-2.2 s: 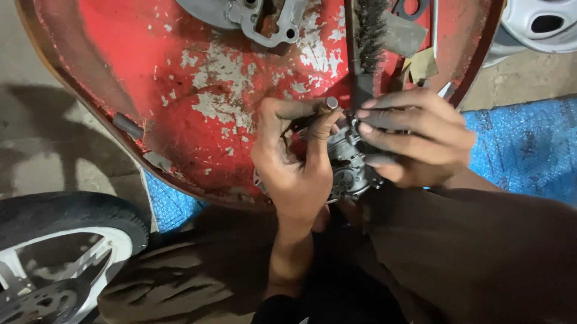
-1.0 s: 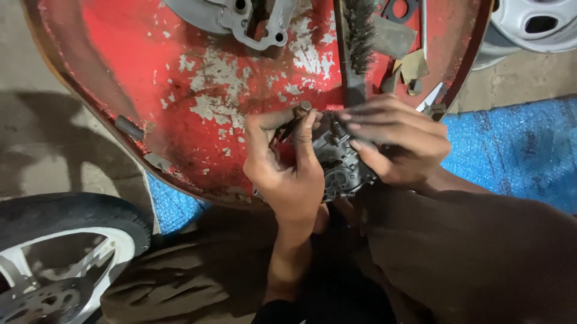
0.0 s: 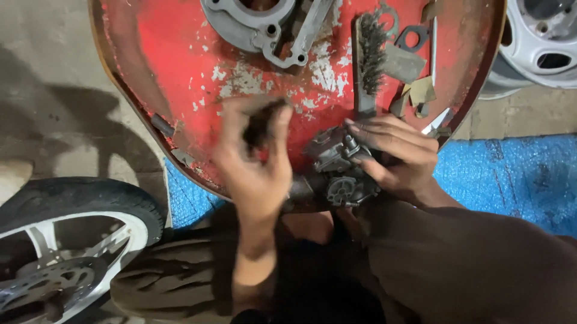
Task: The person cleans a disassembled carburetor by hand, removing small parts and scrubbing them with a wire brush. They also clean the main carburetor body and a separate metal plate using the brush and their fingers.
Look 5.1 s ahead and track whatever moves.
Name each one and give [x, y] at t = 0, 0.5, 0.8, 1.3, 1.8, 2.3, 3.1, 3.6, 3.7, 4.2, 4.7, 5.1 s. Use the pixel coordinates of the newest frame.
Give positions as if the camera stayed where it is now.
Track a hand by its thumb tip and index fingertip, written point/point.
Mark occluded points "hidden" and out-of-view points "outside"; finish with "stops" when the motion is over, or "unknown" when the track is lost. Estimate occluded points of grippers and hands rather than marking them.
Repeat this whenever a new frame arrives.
grey metal carburetor: [335, 171] [333, 171] [334, 171] [333, 169] [334, 170] [334, 171] [337, 170] [325, 167] [318, 165] [325, 155] [323, 134] [332, 154]
dark metal bolt: [270, 112] [212, 45] [218, 1] [230, 2] outside [251, 6] [265, 28] [265, 28] hidden hidden hidden hidden
small dark piece of sandpaper: hidden hidden hidden hidden hidden hidden hidden hidden hidden hidden [380, 112] [359, 103]
left hand: [290, 110]/[281, 99] [227, 48]/[223, 30] [240, 7]/outside [253, 4]/outside [257, 7]/outside [268, 16]/outside [358, 212]/[321, 120] [336, 173]/[312, 131] [339, 164]/[310, 126] [345, 150]/[315, 124] [344, 158]/[280, 118] [342, 165]/[299, 143]
right hand: [351, 159]/[352, 129] [353, 159]/[352, 130] [350, 161]/[352, 131] [349, 160]/[350, 130] [346, 159]/[350, 130] [347, 160]/[350, 131] [351, 160]/[351, 130] [346, 181]/[343, 175] [340, 180]/[336, 176] [335, 179]/[338, 167] [396, 109]/[391, 105] [373, 94]/[377, 90]

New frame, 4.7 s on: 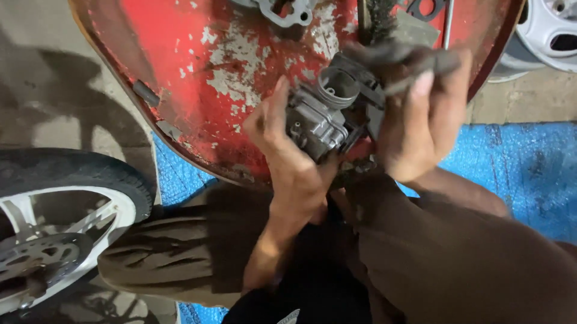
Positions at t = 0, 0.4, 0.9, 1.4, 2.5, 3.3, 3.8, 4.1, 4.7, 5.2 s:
grey metal carburetor: [330, 110] [339, 132] [349, 118] [366, 138] [307, 141] [318, 140] [317, 134] [305, 133] [302, 133] [317, 133]
small dark piece of sandpaper: [398, 85] [375, 73] [376, 34] [323, 64] [401, 129] [380, 150] [381, 146] [376, 150] [349, 138] [353, 151]
left hand: [350, 139]/[283, 90] [347, 146]/[303, 118] [359, 162]/[306, 96] [346, 164]/[316, 95] [333, 166]/[311, 155] [336, 151]/[275, 132] [336, 148]/[284, 133] [335, 150]/[275, 138] [329, 143]/[283, 137] [336, 146]/[285, 135]
right hand: [418, 81]/[411, 77] [394, 61]/[397, 58] outside [317, 31]/[313, 28] [401, 124]/[416, 123] [365, 154]/[365, 152] [380, 163]/[368, 146] [381, 178]/[369, 159] [343, 137]/[348, 132] [365, 153]/[355, 149]

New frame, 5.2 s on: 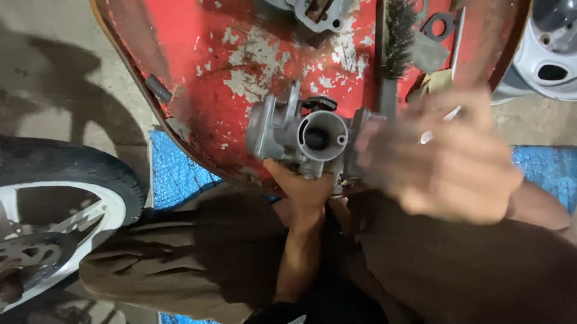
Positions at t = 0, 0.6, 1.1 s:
small dark piece of sandpaper: [365, 151] [371, 129] [368, 123]

